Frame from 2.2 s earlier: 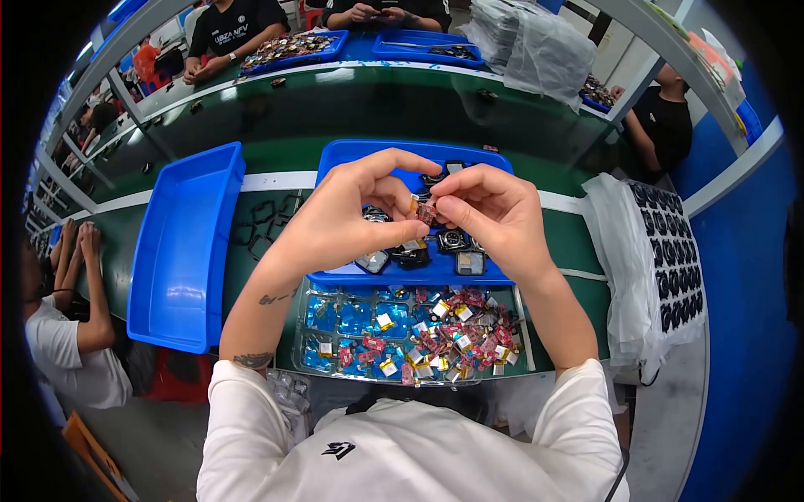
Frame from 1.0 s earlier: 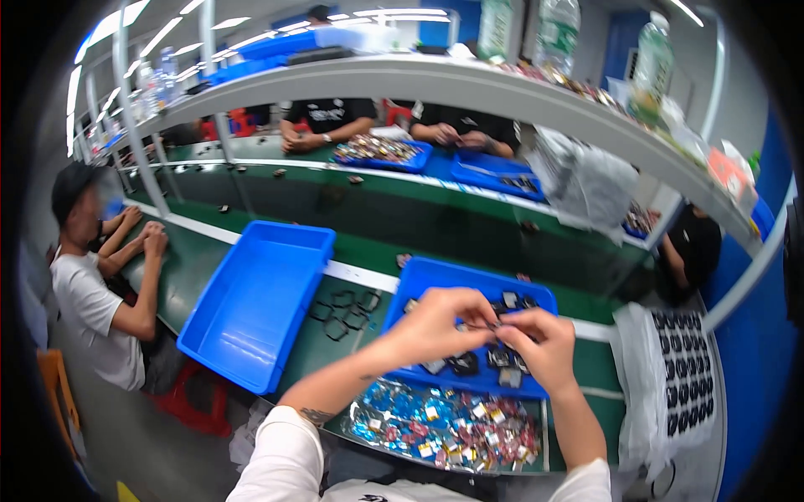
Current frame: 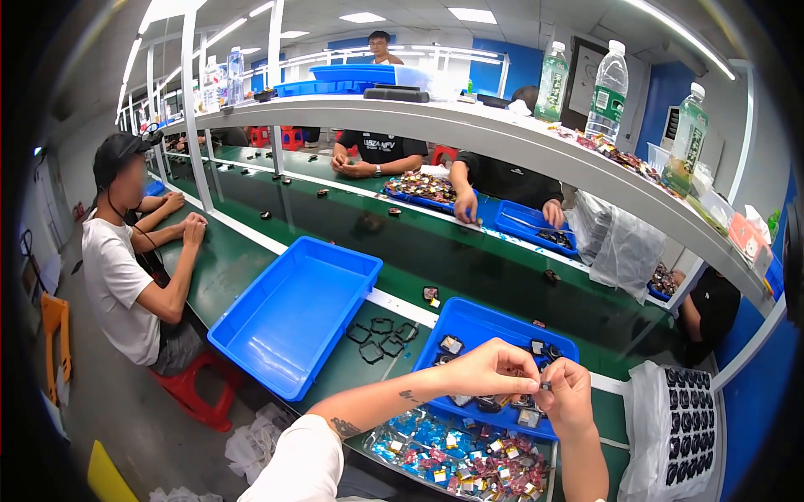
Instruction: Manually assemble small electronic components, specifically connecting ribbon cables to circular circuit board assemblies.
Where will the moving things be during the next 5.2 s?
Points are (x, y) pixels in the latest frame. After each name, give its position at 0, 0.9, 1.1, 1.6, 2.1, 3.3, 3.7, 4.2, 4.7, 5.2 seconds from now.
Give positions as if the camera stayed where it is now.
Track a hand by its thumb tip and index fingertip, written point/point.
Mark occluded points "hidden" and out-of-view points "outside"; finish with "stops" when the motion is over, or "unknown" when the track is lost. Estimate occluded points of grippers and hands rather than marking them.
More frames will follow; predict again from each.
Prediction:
red circuit board with battery: (520, 375) (503, 355) (505, 357) (502, 352) (509, 351) (505, 354) (524, 353) (534, 357) (540, 361) (579, 322)
black watch housing: hidden hidden hidden (539, 365) (534, 355) (527, 356) (532, 359) (538, 358) (542, 359) (577, 314)
left hand: (535, 388)/(534, 389) (535, 365)/(532, 367) (535, 367)/(533, 368) (527, 364)/(524, 364) (523, 360)/(522, 358) (515, 355)/(514, 354) (522, 356)/(523, 349) (518, 359)/(517, 356) (525, 361)/(520, 359) (520, 329)/(505, 331)
right hand: (558, 371)/(550, 385) (515, 395)/(518, 370) (519, 392)/(523, 367) (534, 368)/(532, 357) (541, 359)/(545, 350) (525, 360)/(533, 353) (541, 354)/(546, 348) (538, 357)/(539, 345) (537, 362)/(542, 352) (583, 313)/(583, 308)

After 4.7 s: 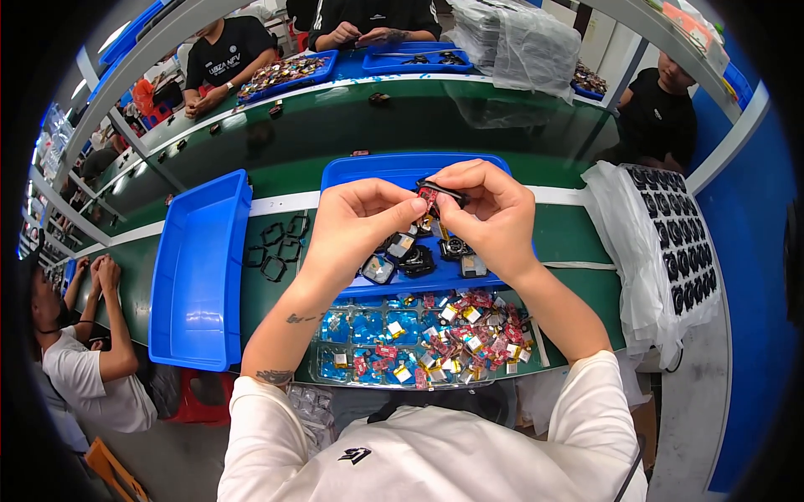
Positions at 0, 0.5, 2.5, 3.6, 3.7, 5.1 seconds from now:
red circuit board with battery: (428, 197) (478, 126) (455, 153) stops
black watch housing: (443, 192) (482, 122) hidden hidden hidden hidden
left hand: (420, 204)/(416, 203) (386, 165)/(373, 176) (142, 458)/(128, 449) (422, 304)/(432, 298) (420, 305)/(427, 297) (422, 205)/(417, 203)
right hand: (439, 198)/(440, 183) (488, 119)/(487, 113) unknown

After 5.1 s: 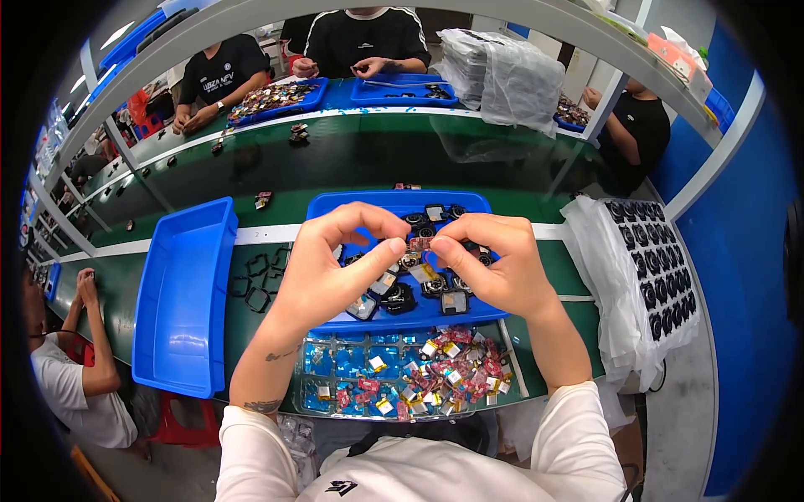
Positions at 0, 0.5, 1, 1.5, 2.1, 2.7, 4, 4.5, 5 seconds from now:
red circuit board with battery: (418, 247) (415, 250) (393, 247) (389, 258) (391, 257) (394, 265) (378, 249) (396, 245) (421, 237)
black watch housing: (433, 286) (433, 286) (433, 286) (433, 286) (433, 286) (433, 286) (409, 242) (416, 243) (437, 232)
left hand: (404, 250)/(399, 247) (411, 258)/(395, 249) (417, 254)/(411, 241) (416, 262)/(416, 255) (409, 252)/(405, 257) (407, 260)/(405, 265) (395, 238)/(395, 238) (404, 238)/(403, 237) (411, 243)/(407, 238)
right hand: (439, 248)/(440, 243) (453, 241)/(446, 229) (439, 242)/(442, 234) (443, 242)/(443, 256) (437, 246)/(436, 246) (436, 238)/(437, 231) (414, 248)/(405, 219) (420, 243)/(411, 220) (441, 220)/(438, 203)

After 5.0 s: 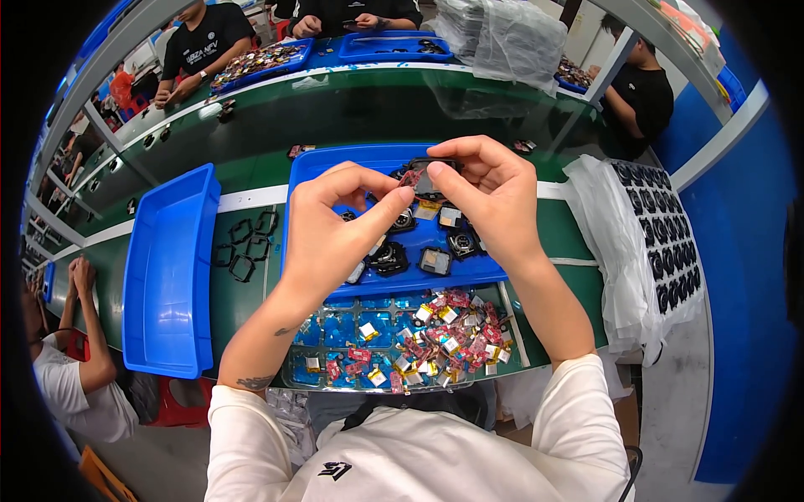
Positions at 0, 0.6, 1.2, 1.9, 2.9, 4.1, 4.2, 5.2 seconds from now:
red circuit board with battery: (410, 181) (420, 173) (398, 139) (360, 137) stops
black watch housing: (430, 178) (440, 172) (393, 140) (343, 123) stops
red circuit board with battery: (368, 331) (368, 331) (368, 331) (368, 331) (367, 320) (380, 222) (381, 221) (392, 203)
left hand: (401, 195)/(396, 190) (409, 182)/(406, 180) (395, 129)/(386, 130) (408, 256)/(401, 251) (357, 328)/(362, 316) (401, 230)/(395, 214) (399, 229)/(395, 212) (413, 211)/(413, 197)
right hand: (435, 169)/(431, 150) (437, 178)/(438, 155) (640, 129)/(633, 122) (544, 132)/(521, 119) (424, 253)/(422, 229) (434, 224)/(437, 212) (434, 219)/(435, 208) (433, 201)/(435, 187)

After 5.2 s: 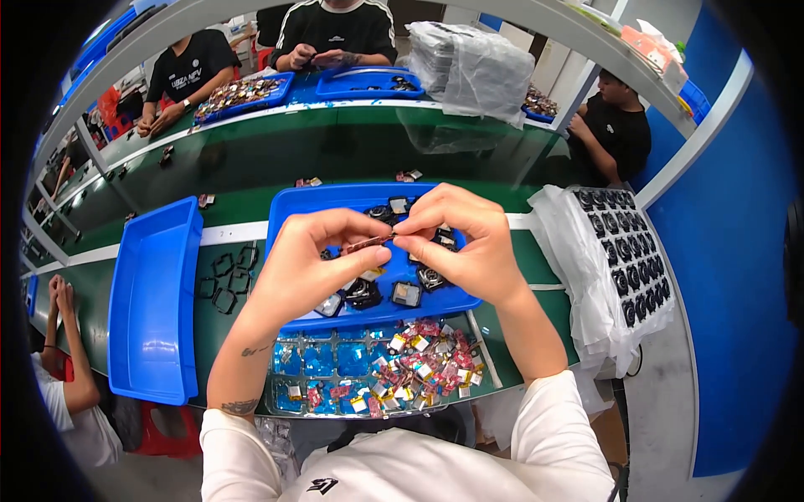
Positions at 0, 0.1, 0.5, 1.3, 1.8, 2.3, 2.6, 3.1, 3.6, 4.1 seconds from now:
red circuit board with battery: (367, 243) (356, 241) (347, 246) (338, 234) (336, 237) (341, 235) (342, 237) (348, 237) (386, 222) (394, 227)
black watch housing: (406, 294) (406, 294) (406, 294) (406, 294) (415, 293) (386, 231) (387, 230) (388, 233) (404, 216) (407, 219)
left hand: (386, 251)/(386, 238) (383, 250)/(380, 238) (382, 257)/(384, 251) (367, 238)/(362, 244) (371, 240)/(367, 242) (371, 230)/(367, 227) (371, 230)/(367, 225) (374, 229)/(371, 222) (379, 234)/(373, 221) (388, 236)/(388, 232)
right hand: (404, 241)/(405, 229) (405, 245)/(404, 232) (412, 255)/(409, 239) (413, 232)/(404, 218) (416, 288)/(402, 279) (391, 233)/(384, 206) (389, 239)/(383, 211) (393, 229)/(387, 216) (409, 207)/(411, 192) (405, 220)/(413, 208)

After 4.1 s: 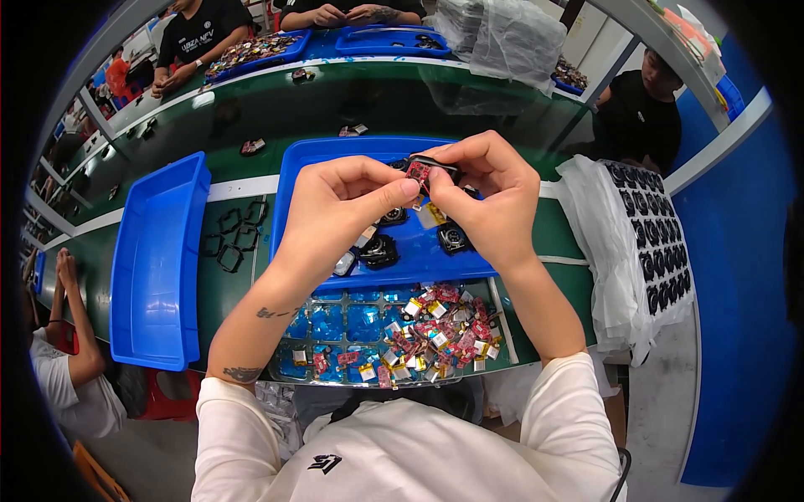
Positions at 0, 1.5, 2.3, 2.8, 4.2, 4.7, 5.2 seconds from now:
red circuit board with battery: (420, 174) (439, 169) hidden hidden hidden hidden hidden
red circuit board with battery: hidden (421, 307) (411, 206) (394, 217) (363, 194) (367, 202) (345, 184)
left hand: (411, 187)/(410, 183) (348, 126)/(364, 141) (391, 211)/(388, 186) (392, 218)/(388, 208) (399, 203)/(395, 198) (401, 207)/(402, 206) (376, 190)/(377, 191)
right hand: (431, 170)/(440, 158) (430, 316)/(418, 298) (433, 164)/(440, 159) (417, 229)/(404, 174) (430, 184)/(431, 193) (431, 208)/(419, 211) (402, 263)/(415, 264)

